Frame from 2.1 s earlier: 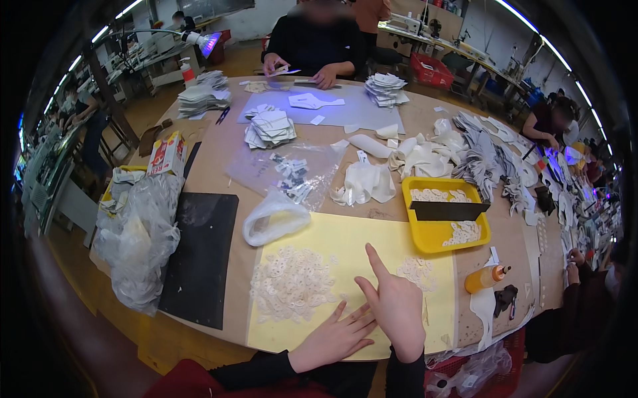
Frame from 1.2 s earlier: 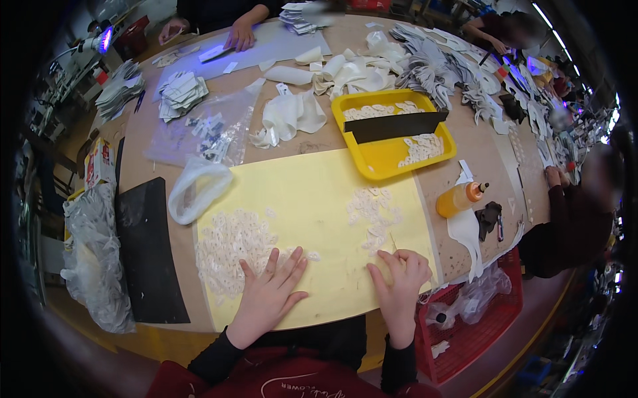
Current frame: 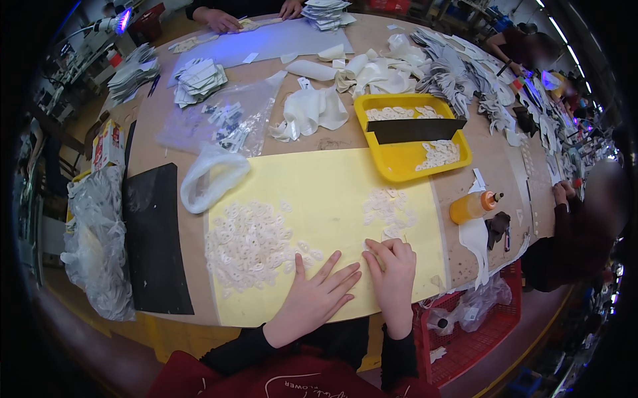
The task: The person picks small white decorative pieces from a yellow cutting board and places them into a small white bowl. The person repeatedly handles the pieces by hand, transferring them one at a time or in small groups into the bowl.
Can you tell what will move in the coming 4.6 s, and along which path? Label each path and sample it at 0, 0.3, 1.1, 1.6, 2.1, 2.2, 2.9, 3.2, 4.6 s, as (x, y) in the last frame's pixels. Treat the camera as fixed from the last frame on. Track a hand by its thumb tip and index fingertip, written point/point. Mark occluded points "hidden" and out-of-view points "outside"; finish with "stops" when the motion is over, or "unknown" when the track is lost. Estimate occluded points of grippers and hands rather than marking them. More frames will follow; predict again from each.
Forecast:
small white leaf-shaped piece: (367, 249) (362, 253) (390, 213) hidden hidden hidden hidden hidden hidden
small white leaf-shaped piece: hidden hidden hidden hidden (381, 254) (374, 254) (362, 259) (362, 260) hidden
left hand: (350, 298)/(357, 272) (349, 299)/(357, 275) (331, 288)/(341, 276) (341, 292)/(348, 277) (343, 293)/(349, 276) (342, 292)/(349, 276) (347, 298)/(354, 278) (347, 299)/(355, 283) (344, 300)/(354, 286)
right hand: (367, 256)/(371, 244) (374, 259)/(378, 245) (388, 215)/(394, 206) (430, 191)/(433, 186) (384, 255)/(385, 245) (383, 254)/(384, 245) (366, 263)/(369, 250) (363, 263)/(368, 255) (386, 252)/(389, 243)

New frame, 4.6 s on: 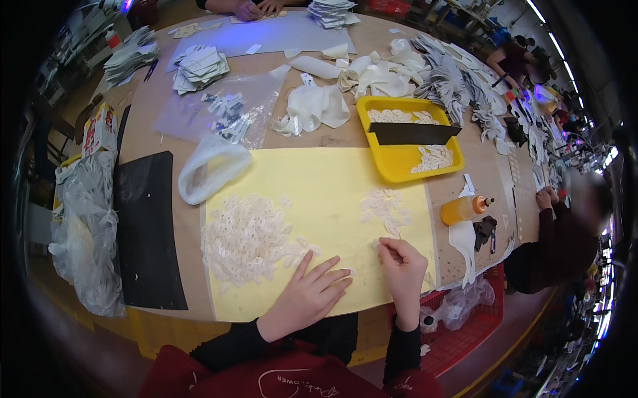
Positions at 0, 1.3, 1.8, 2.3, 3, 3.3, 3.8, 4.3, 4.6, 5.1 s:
small white leaf-shaped piece: hidden hidden hidden hidden hidden hidden (387, 234) (383, 252) (381, 253) (376, 249)
left hand: (338, 295)/(349, 282) (341, 292)/(350, 273) (346, 295)/(352, 275) (343, 296)/(352, 285) (347, 304)/(355, 296) (345, 306)/(354, 297) (350, 297)/(356, 267) (343, 291)/(349, 267) (335, 288)/(346, 271) (333, 287)/(344, 276)
right hand: (380, 249)/(383, 240) (366, 255)/(367, 248) (363, 240)/(363, 232) (388, 231)/(393, 226) (367, 249)/(369, 236) (380, 251)/(385, 237) (387, 244)/(392, 238) (392, 258)/(395, 251) (382, 258)/(389, 253) (380, 256)/(383, 249)

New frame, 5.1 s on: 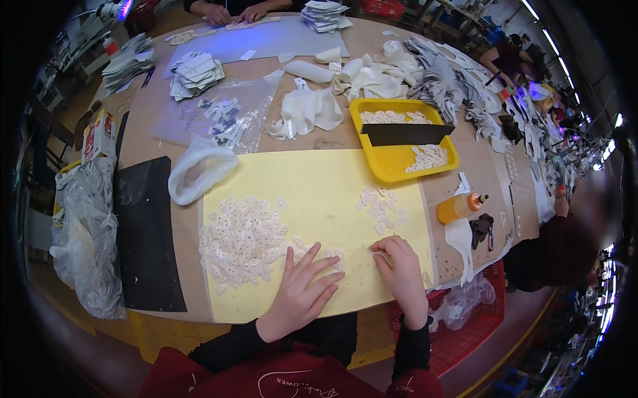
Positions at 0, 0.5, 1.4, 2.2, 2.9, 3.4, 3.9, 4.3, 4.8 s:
small white leaf-shaped piece: (373, 250) (405, 192) hidden hidden hidden hidden hidden hidden hidden
left hand: (330, 288)/(340, 277) (330, 284)/(339, 275) (340, 280)/(330, 246) (338, 289)/(345, 270) (359, 285)/(364, 264) (341, 285)/(346, 268) (332, 280)/(337, 271) (326, 277)/(332, 269) (338, 284)/(342, 268)
right hand: (377, 257)/(379, 250) (408, 196)/(410, 189) (363, 204)/(364, 194) (372, 249)/(369, 241) (379, 243)/(380, 235) (370, 258)/(371, 250) (366, 264)/(362, 253) (361, 254)/(365, 247) (380, 233)/(383, 227)

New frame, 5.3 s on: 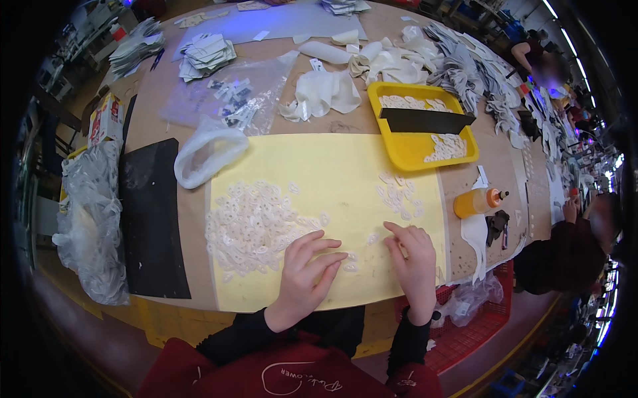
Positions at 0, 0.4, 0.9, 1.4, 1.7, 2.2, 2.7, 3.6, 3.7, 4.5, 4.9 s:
small bunch of white leaf-shaped pieces: (399, 194) (399, 194) (399, 194) (403, 202) (379, 236) (378, 241) (387, 239) stops
left hand: (335, 264)/(340, 257) (328, 264)/(331, 256) (306, 271)/(306, 268) (345, 276)/(352, 270) (346, 281)/(355, 273) (347, 276)/(356, 262) (340, 269)/(344, 260) (345, 275)/(350, 263) (345, 275)/(349, 263) (335, 262)/(340, 253) (351, 275)/(360, 257)
right hand: (387, 240)/(389, 229) (385, 254)/(393, 239) (296, 258)/(324, 220) (363, 199)/(383, 171) (355, 254)/(364, 222) (383, 256)/(385, 239) (367, 263)/(370, 256) (374, 270)/(383, 259) (373, 269)/(381, 257) (394, 231)/(396, 223) (374, 260)/(375, 250)

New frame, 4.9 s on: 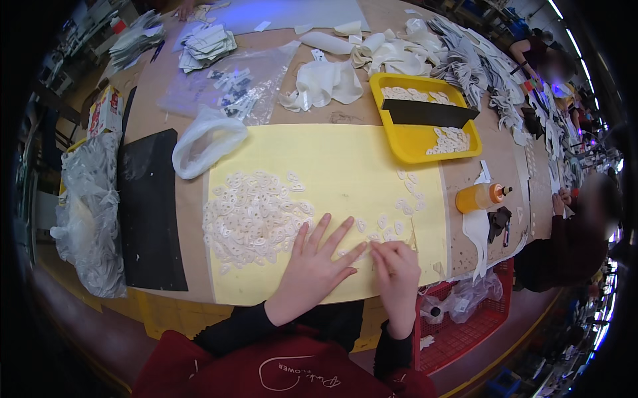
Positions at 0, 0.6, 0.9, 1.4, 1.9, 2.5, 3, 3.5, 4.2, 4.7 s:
left hand: (351, 268)/(360, 250) (345, 261)/(353, 237) (345, 261)/(351, 239) (348, 262)/(348, 236) (348, 251)/(345, 228) (351, 261)/(359, 246) (350, 259)/(356, 244) (349, 269)/(357, 257) (345, 258)/(352, 249) (351, 262)/(357, 248)
right hand: (375, 254)/(375, 243) (364, 252)/(364, 233) (380, 226)/(387, 220) (395, 246)/(405, 235) (385, 254)/(394, 244) (366, 252)/(372, 237) (368, 257)/(370, 245) (379, 243)/(383, 230) (384, 253)/(389, 245) (394, 231)/(403, 225)

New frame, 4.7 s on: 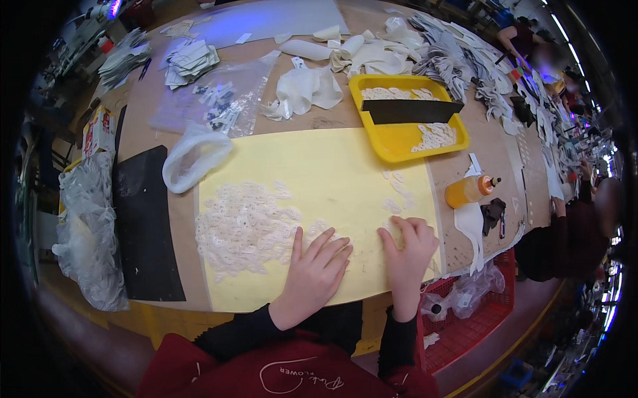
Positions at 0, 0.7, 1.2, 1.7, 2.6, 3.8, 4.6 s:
left hand: (343, 265)/(347, 250) (341, 265)/(344, 253) (344, 266)/(350, 252) (338, 259)/(344, 242) (351, 261)/(352, 243) (314, 308)/(322, 293) unknown
right hand: (384, 231)/(393, 225) (376, 253)/(380, 240) (398, 220)/(404, 215) (378, 220)/(381, 214) (385, 234)/(387, 226) (373, 237)/(376, 227) (373, 233)/(374, 227)

